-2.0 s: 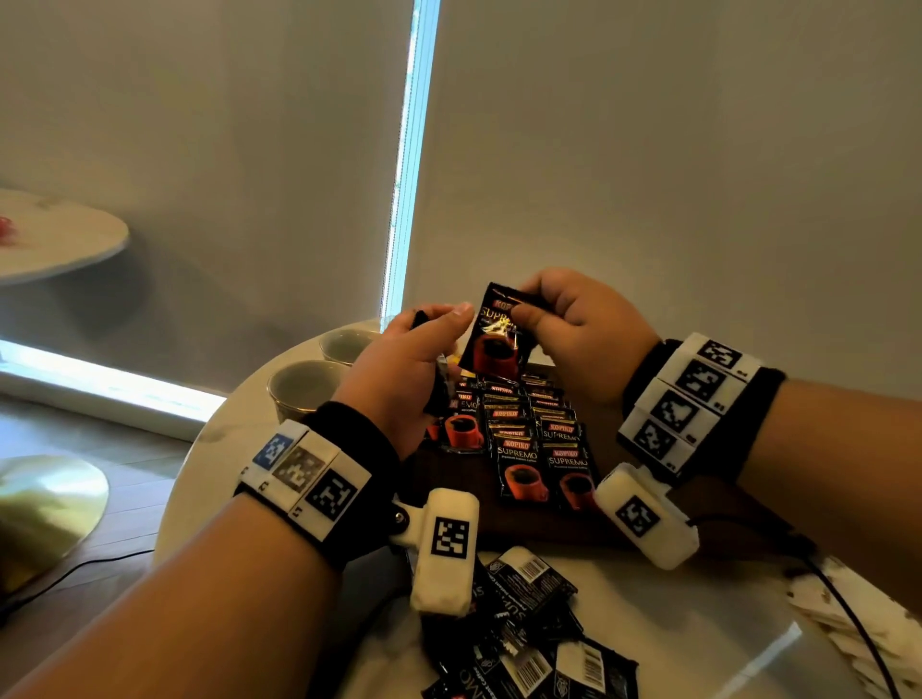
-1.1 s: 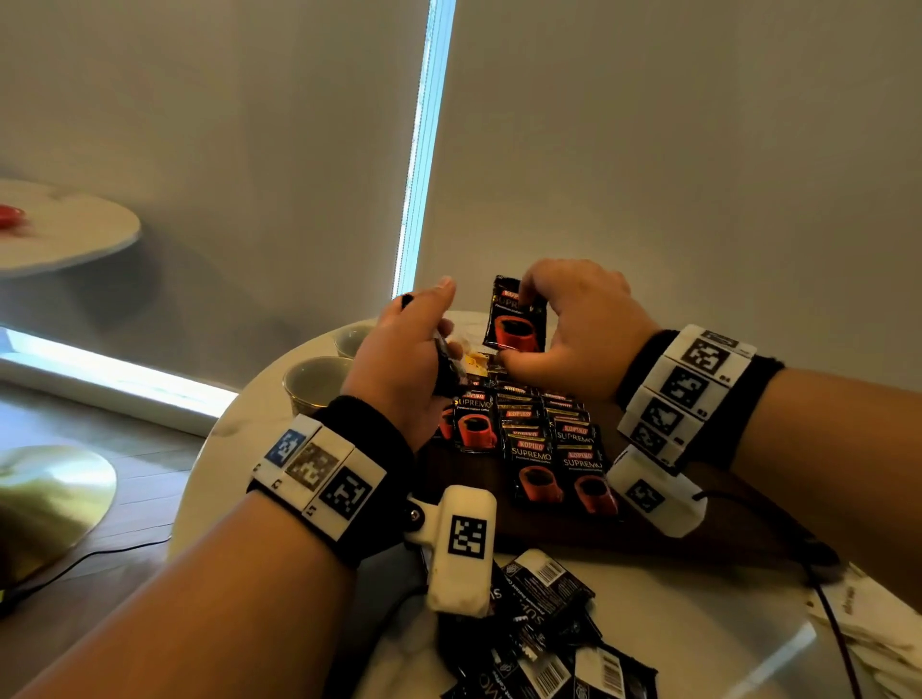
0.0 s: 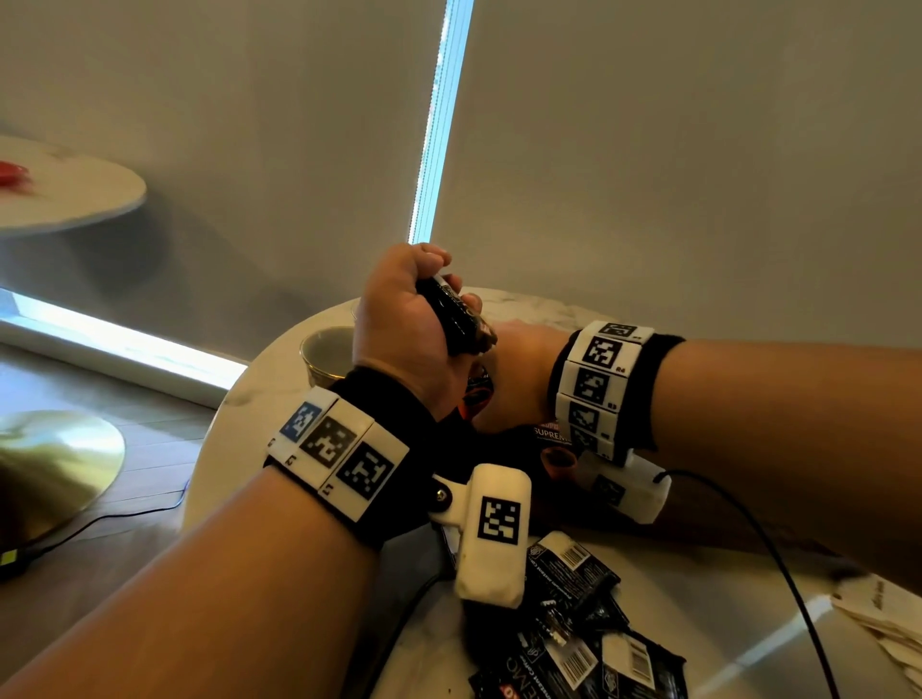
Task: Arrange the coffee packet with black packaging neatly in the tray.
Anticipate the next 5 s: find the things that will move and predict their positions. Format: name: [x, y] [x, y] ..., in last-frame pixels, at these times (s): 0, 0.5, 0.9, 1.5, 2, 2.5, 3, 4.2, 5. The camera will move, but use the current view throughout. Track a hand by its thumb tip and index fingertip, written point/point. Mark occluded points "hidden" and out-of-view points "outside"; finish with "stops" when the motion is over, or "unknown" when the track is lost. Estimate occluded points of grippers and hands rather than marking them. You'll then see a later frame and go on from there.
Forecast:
black coffee packet: [477, 389] [474, 393] [479, 390] [507, 399] [507, 399] [507, 399] [507, 399] hidden hidden
black coffee packet: hidden hidden hidden hidden [506, 309] [535, 310] [516, 319] [485, 403] [496, 411]
small stack of black coffee packets: [455, 316] [460, 315] [467, 316] [488, 313] [470, 337] [485, 353] [479, 358] [458, 330] [483, 318]
left hand: [445, 263]/[454, 260] [443, 267]/[458, 260] [441, 279]/[463, 256] [470, 286]/[481, 264] [472, 285]/[479, 286] [517, 302]/[514, 299] [505, 300]/[509, 304] [451, 264]/[457, 266] [472, 293]/[479, 270]
right hand: [468, 419]/[470, 388] [463, 420]/[457, 384] [458, 431]/[456, 363] [518, 351]/[521, 259] [531, 313]/[514, 317] [539, 274]/[544, 282] [507, 367]/[506, 309] [487, 436]/[488, 400] [510, 361]/[504, 272]

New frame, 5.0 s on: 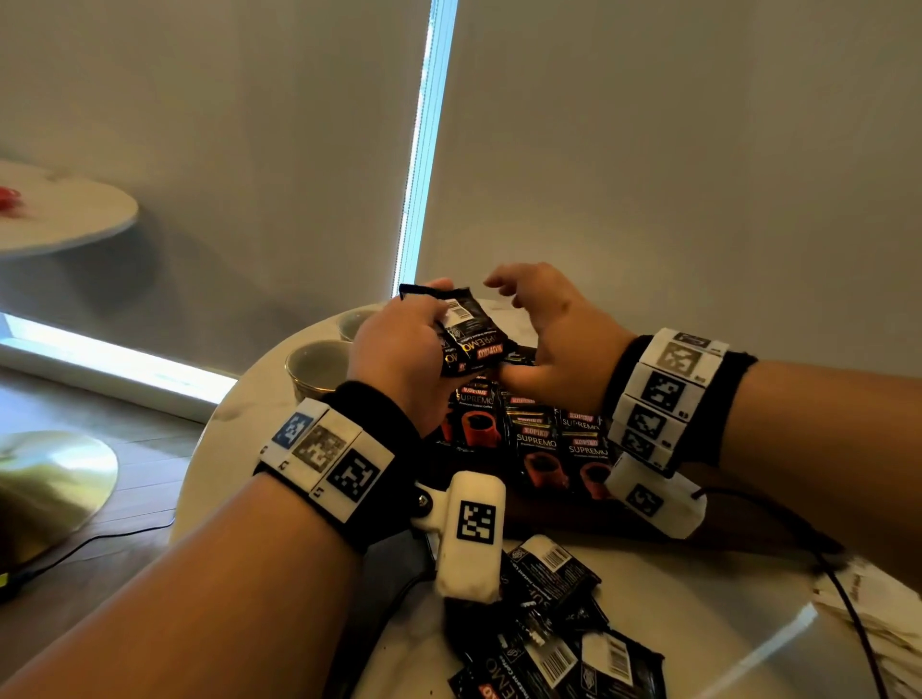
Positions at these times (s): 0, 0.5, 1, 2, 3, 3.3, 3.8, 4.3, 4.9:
black coffee packet: hidden [487, 316] [501, 318] [474, 408] [451, 425] [453, 425] [458, 435] stops
small stack of black coffee packets: [464, 329] [450, 356] [458, 369] [427, 319] [429, 322] [433, 328] [446, 323] [457, 347] [466, 363]
left hand: [452, 306]/[459, 282] [462, 274]/[464, 288] [488, 300]/[489, 300] [406, 245]/[422, 259] [406, 245]/[425, 261] [423, 271]/[427, 276] [425, 305]/[438, 267] [459, 297]/[456, 286] [494, 312]/[486, 300]
right hand: [490, 370]/[483, 284] [507, 302]/[501, 319] [496, 318]/[527, 274] [482, 447]/[478, 389] [453, 463]/[440, 390] [447, 469]/[437, 391] [473, 422]/[471, 351] [504, 321]/[490, 314] [522, 278]/[530, 321]

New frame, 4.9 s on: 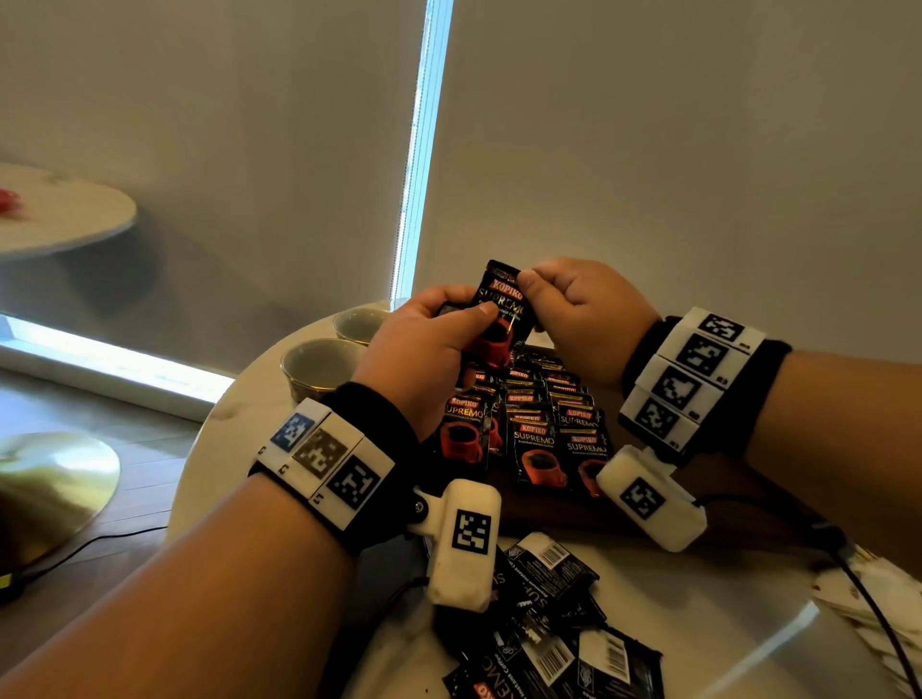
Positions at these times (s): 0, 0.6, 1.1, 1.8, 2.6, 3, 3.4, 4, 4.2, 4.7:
black coffee packet: [500, 311] [492, 321] [507, 365] [486, 437] [485, 439] [485, 439] [485, 439] [485, 439] [485, 439] hidden
black coffee packet: hidden hidden [441, 339] [434, 331] [452, 325] [469, 323] [494, 348] [497, 352] [498, 369] [450, 442]
small stack of black coffee packets: [462, 360] [454, 336] hidden hidden hidden hidden hidden hidden hidden hidden
left hand: [490, 308]/[482, 297] [483, 312]/[473, 301] [446, 267]/[448, 289] [426, 263]/[444, 283] [447, 285]/[432, 274] [447, 307]/[456, 289] [491, 307]/[489, 306] [485, 305]/[482, 304] [436, 264]/[438, 271] [407, 271]/[427, 265]
right hand: [518, 274]/[527, 317] [480, 381]/[490, 319] [502, 400]/[507, 350] [485, 472]/[476, 418] [483, 389]/[499, 317] [499, 329]/[494, 327] [509, 303]/[515, 319] [489, 396]/[497, 340] [490, 407]/[501, 355] [451, 479]/[449, 420]

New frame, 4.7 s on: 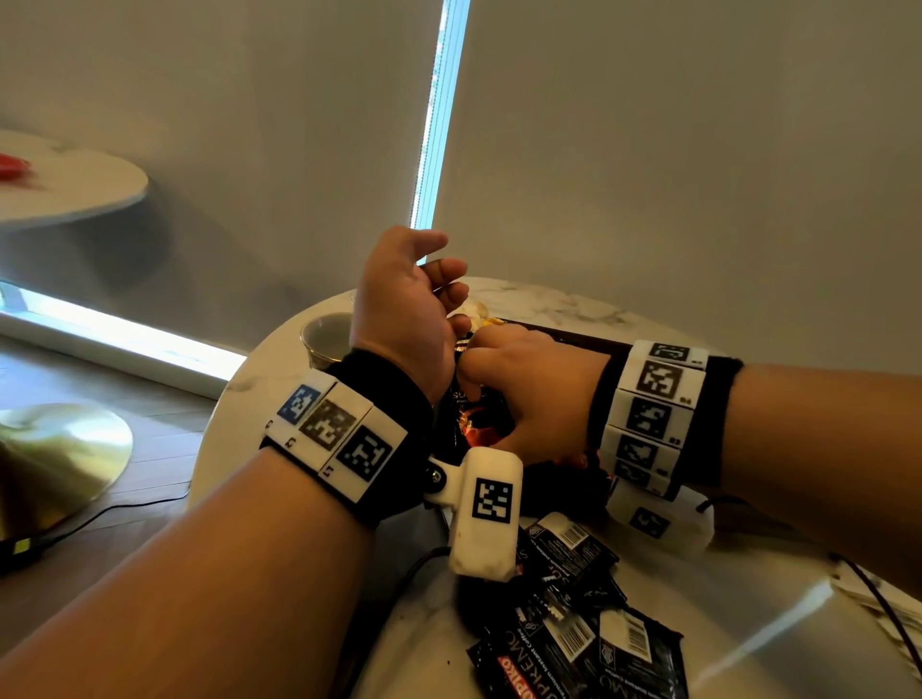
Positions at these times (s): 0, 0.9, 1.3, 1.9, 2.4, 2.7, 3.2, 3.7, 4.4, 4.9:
black coffee packet: [475, 418] [533, 477] stops
bunch of black coffee packets: [560, 605] [560, 605] [560, 605] [567, 637] [567, 645] [572, 559] [638, 397] [593, 378] [594, 366] [589, 354]
left hand: [433, 243]/[451, 239] [431, 252]/[464, 257] [441, 267]/[466, 269] [422, 260]/[459, 268] [424, 263]/[466, 270] [440, 268]/[479, 276] [512, 298]/[536, 319] [590, 371]/[613, 359] [596, 376]/[603, 338] [564, 297]/[611, 332]
right hand: [471, 457]/[469, 398] [556, 469]/[557, 431] outside/[573, 652] outside/[524, 552] outside/[482, 564] [592, 603]/[512, 550] [651, 436]/[613, 407] [606, 431]/[586, 389] [610, 330]/[621, 301] [613, 345]/[605, 314]

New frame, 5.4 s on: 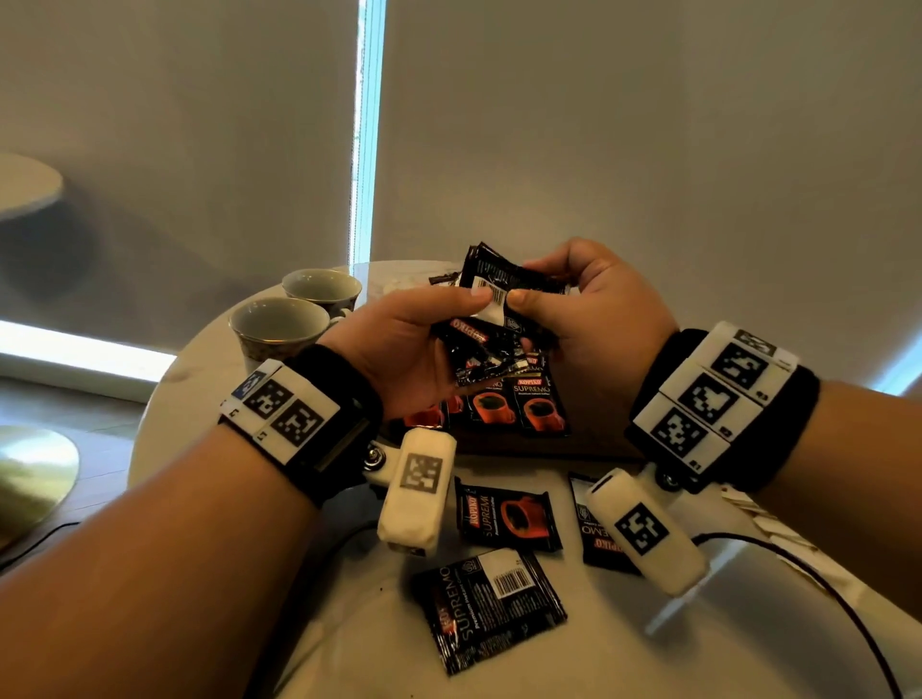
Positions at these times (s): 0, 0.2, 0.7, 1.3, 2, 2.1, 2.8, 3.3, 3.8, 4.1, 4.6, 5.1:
bunch of black coffee packets: [493, 311] [493, 313] [432, 314] [449, 346] [420, 300] [428, 303] [473, 330] [454, 312] [441, 327] [469, 358] [494, 362] [513, 352]
black coffee packet: [599, 527] [599, 527] [599, 527] [561, 363] hidden hidden hidden hidden hidden hidden hidden hidden
black coffee packet: [507, 516] [507, 516] [507, 516] [507, 516] [499, 513] [500, 508] [493, 345] hidden hidden hidden hidden hidden
black coffee packet: [490, 607] [490, 607] [490, 607] [490, 607] [490, 607] [490, 607] [490, 607] [490, 607] [506, 514] [515, 354] [546, 351] [568, 354]
left hand: [489, 302]/[517, 301] [493, 322]/[515, 274] [443, 304]/[456, 256] [475, 288]/[480, 306] [436, 244]/[437, 239] [451, 256]/[453, 247] [508, 303]/[537, 326] [455, 269]/[463, 248] [454, 298]/[470, 276] [502, 322]/[543, 338] [503, 308]/[542, 337] [507, 313]/[555, 335]
right hand: [503, 302]/[515, 277] [514, 282]/[533, 282] [551, 480]/[548, 451] [572, 361]/[530, 351] [509, 558]/[467, 501] [510, 534]/[466, 501] [461, 377]/[500, 291] [479, 448]/[504, 386] [530, 502]/[510, 495] [541, 353]/[530, 300] [493, 426]/[520, 345] [499, 412]/[538, 348]

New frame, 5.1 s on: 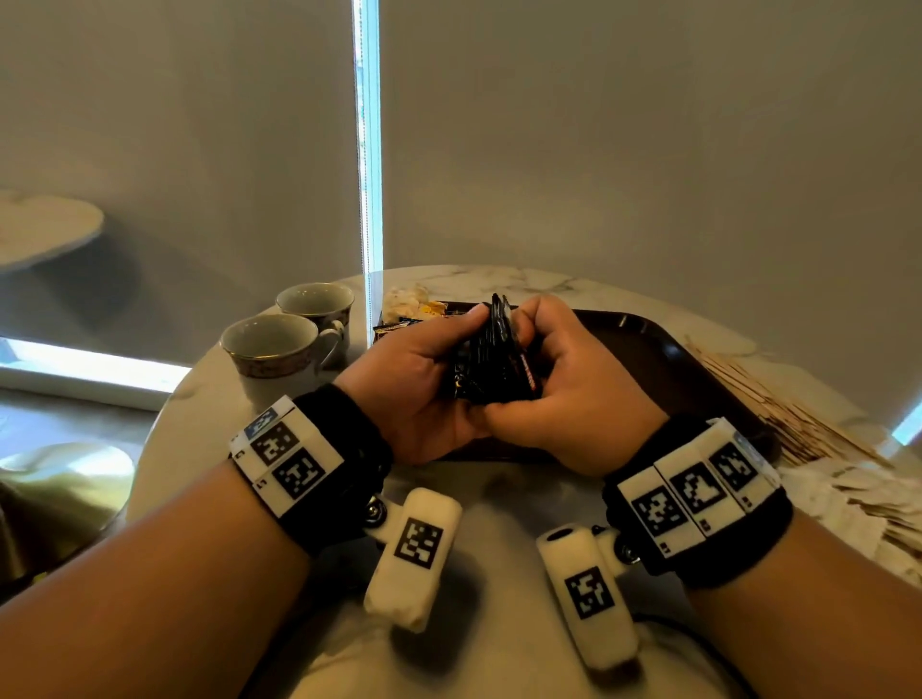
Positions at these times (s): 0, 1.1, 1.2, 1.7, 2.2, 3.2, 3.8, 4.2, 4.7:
bunch of black coffee packets: [490, 356] [453, 334] [454, 335] [436, 327] [433, 328] [394, 316] [401, 329] [418, 315] [450, 339]
black coffee packet: [516, 357] [486, 338] [489, 337] [525, 319] [481, 341] [458, 397] [439, 413] [442, 421] [442, 421]
left hand: [482, 316]/[535, 335] [463, 318]/[491, 321] [464, 314]/[492, 319] [431, 318]/[436, 314] [459, 326]/[455, 304] [398, 306]/[396, 303] [406, 316]/[400, 311] [419, 301]/[422, 302] [464, 320]/[478, 335]
right hand: [477, 418]/[515, 351] [516, 365]/[478, 309] [517, 362]/[479, 311] [542, 320]/[537, 304] [511, 351]/[513, 328] [489, 401]/[485, 374] [477, 405]/[478, 382] [492, 376]/[489, 340] [496, 374]/[477, 325]

